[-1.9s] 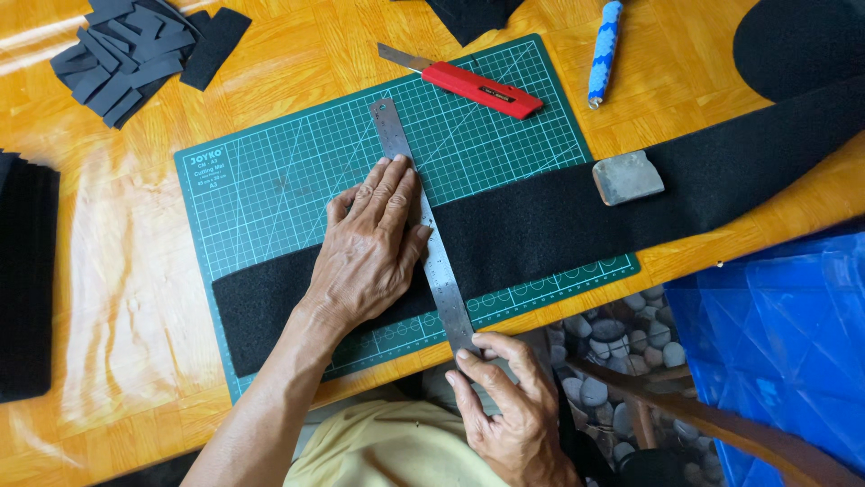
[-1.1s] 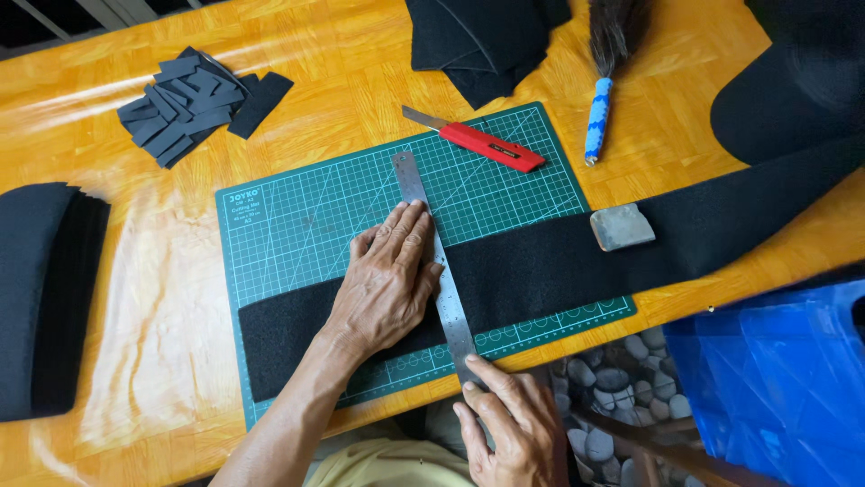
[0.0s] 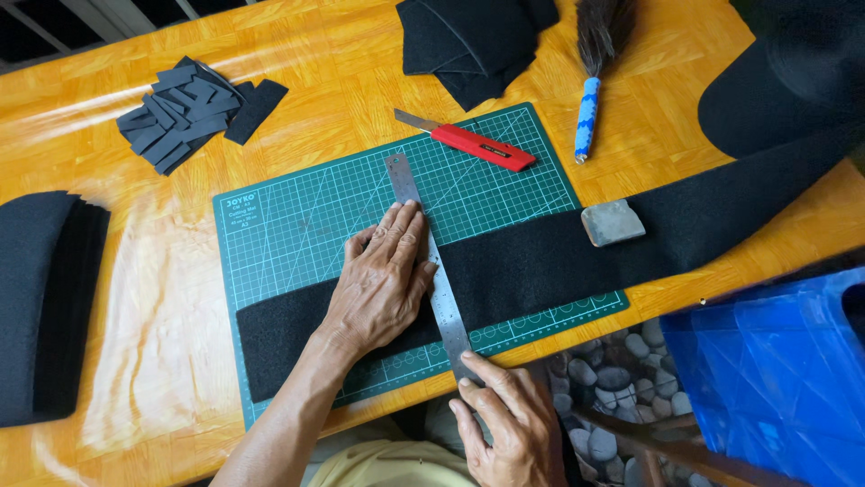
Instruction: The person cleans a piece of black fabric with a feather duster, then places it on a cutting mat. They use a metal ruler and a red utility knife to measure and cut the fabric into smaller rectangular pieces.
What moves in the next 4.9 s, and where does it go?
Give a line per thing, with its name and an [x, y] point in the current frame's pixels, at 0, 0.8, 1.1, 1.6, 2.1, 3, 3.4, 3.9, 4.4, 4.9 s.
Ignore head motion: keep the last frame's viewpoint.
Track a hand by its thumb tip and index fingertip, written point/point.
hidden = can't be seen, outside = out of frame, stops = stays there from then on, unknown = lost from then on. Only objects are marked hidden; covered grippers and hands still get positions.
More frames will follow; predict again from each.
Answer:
red utility knife: [469, 142] [469, 142] [469, 142] [469, 142] [469, 142] [469, 142] [469, 142] [469, 142] [459, 125] [619, 255]
left hand: [430, 264]/[423, 213] [429, 265]/[425, 214] [426, 260]/[423, 215] [436, 265]/[423, 238] [452, 328]/[419, 248] [462, 343]/[425, 245] [469, 337]/[430, 237] [466, 337]/[434, 230] [469, 337]/[435, 227] [467, 341]/[433, 236]
right hand: [456, 398]/[460, 387] [454, 397]/[460, 387] [453, 397]/[459, 387] [453, 397]/[460, 388] [456, 394]/[463, 387] [452, 402]/[466, 386] [456, 406]/[468, 382] [505, 285]/[498, 274] [481, 138]/[459, 107] [613, 284]/[624, 223]

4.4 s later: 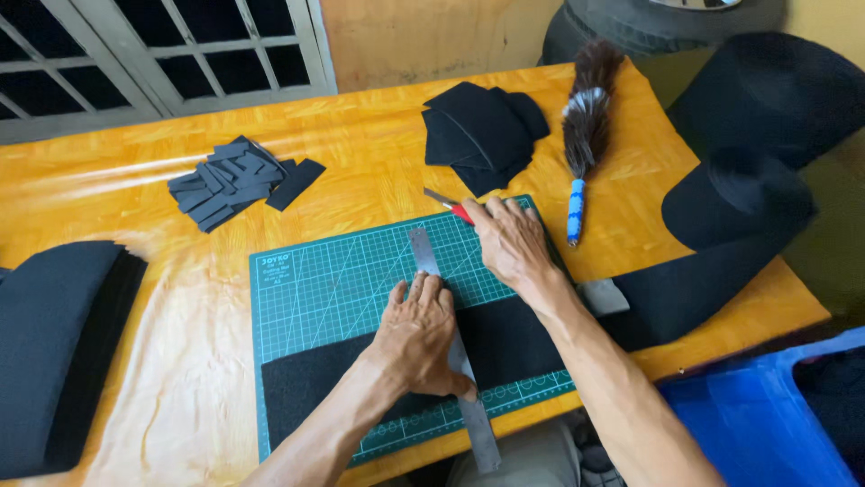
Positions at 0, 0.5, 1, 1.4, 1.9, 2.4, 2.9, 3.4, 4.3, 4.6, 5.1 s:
red utility knife: [469, 215] [607, 330] [647, 348] [636, 338] [494, 356] [474, 355] [467, 354] [463, 355] [473, 376] [477, 390] [484, 412]
right hand: [487, 227]/[470, 201] [604, 354]/[609, 303] [655, 370]/[648, 327] [630, 366]/[643, 321] [500, 390]/[494, 325] [481, 391]/[474, 326] [479, 395]/[463, 329] [470, 383]/[455, 325] [492, 416]/[468, 351] [498, 431]/[473, 364] [507, 462]/[480, 390]

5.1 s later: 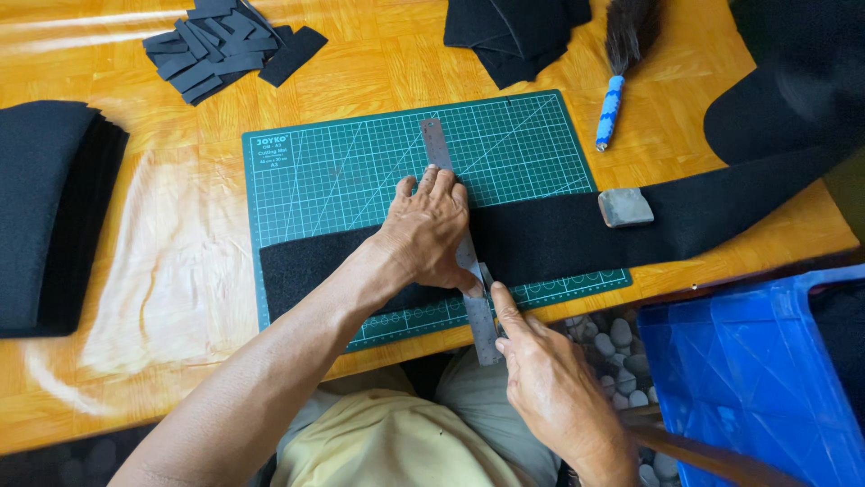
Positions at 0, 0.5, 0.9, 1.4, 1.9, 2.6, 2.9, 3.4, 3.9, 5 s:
red utility knife: [493, 308] [498, 325] [502, 337] [505, 250] [486, 254] [485, 267] [488, 283] [499, 323] [503, 344] [485, 258]
right hand: [513, 355]/[492, 286] [516, 372]/[497, 299] [525, 394]/[500, 314] [501, 276]/[509, 214] [488, 278]/[483, 219] [502, 296]/[479, 235] [507, 319]/[483, 255] [519, 366]/[495, 291] [521, 395]/[500, 318] [494, 286]/[482, 223]

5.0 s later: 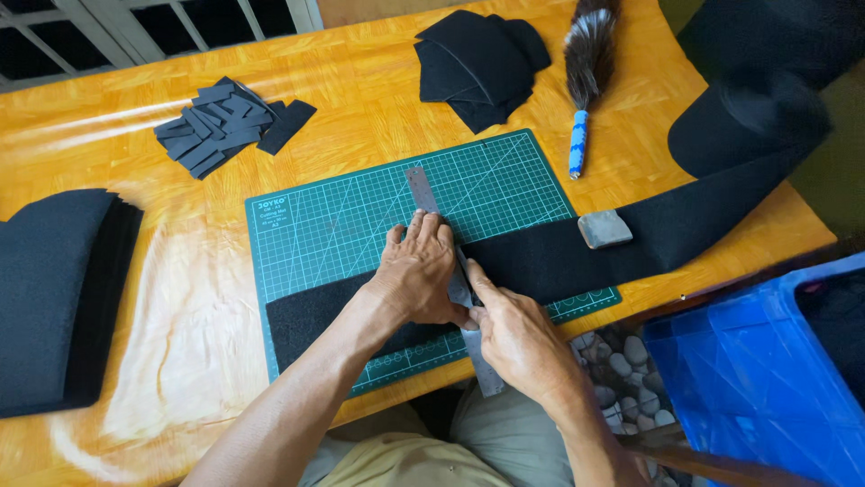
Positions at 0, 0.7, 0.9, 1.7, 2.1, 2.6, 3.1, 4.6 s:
red utility knife: [473, 291] [474, 303] [480, 316] [494, 356] [502, 369] [477, 289] [471, 293] [488, 338]
right hand: [484, 316]/[467, 258] [492, 334]/[470, 279] [491, 343]/[473, 286] [515, 401]/[490, 329] [521, 416]/[496, 345] [486, 314]/[477, 252] [487, 317]/[467, 261] [501, 375]/[483, 311]

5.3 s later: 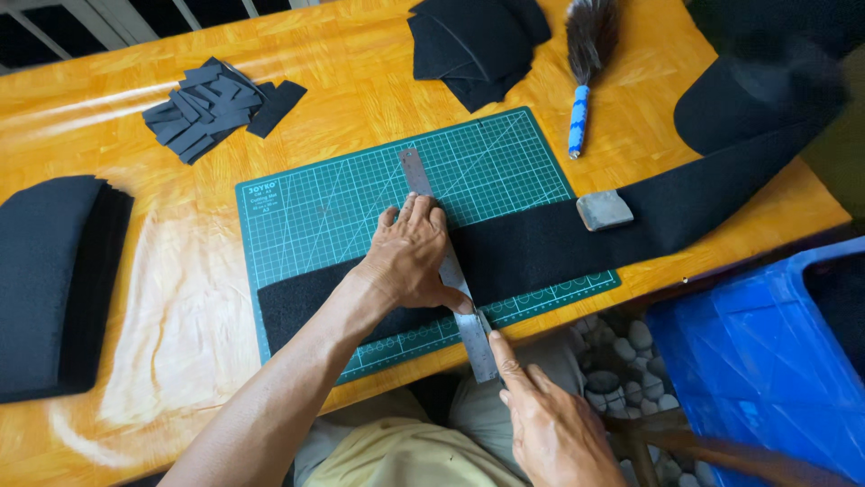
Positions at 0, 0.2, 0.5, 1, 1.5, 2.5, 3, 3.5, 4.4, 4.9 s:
red utility knife: [496, 354] [504, 311] [464, 268] [463, 275] [477, 313] [505, 353] [466, 271] [465, 276] [483, 325] [495, 352]
right hand: [511, 400]/[492, 332] [511, 353]/[496, 282] [468, 295]/[463, 236] [479, 306]/[455, 244] [484, 343]/[473, 283] [517, 390]/[495, 320] [474, 295]/[462, 236] [472, 301]/[455, 242] [501, 367]/[481, 298] [505, 393]/[492, 328]

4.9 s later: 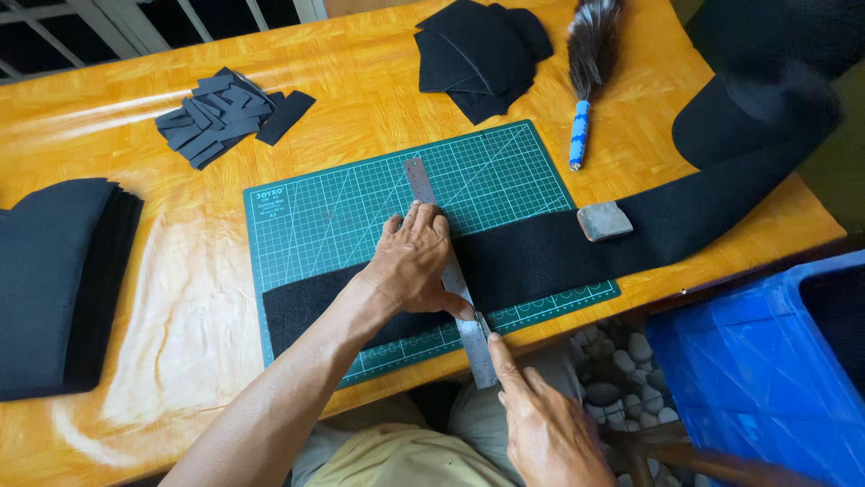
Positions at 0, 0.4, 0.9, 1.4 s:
red utility knife: [495, 358] [527, 329] [538, 276] [526, 201]
right hand: [504, 400]/[492, 334] [531, 373]/[523, 301] [529, 307]/[533, 247] [504, 231]/[508, 187]

